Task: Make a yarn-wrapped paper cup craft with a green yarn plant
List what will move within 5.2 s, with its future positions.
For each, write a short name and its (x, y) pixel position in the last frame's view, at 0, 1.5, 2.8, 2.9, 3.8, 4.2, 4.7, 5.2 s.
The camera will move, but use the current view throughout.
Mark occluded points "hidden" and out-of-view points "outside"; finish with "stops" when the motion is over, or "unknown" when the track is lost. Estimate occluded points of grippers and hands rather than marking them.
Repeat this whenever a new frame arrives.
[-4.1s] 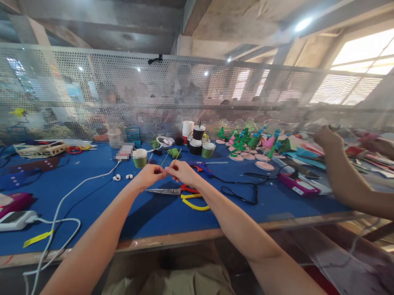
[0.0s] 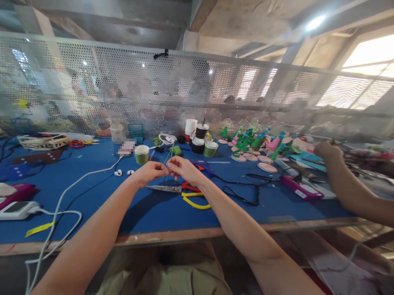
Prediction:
thin stick wrapped in green yarn: (169, 165) (172, 165) (170, 167) (172, 164) (173, 163) stops

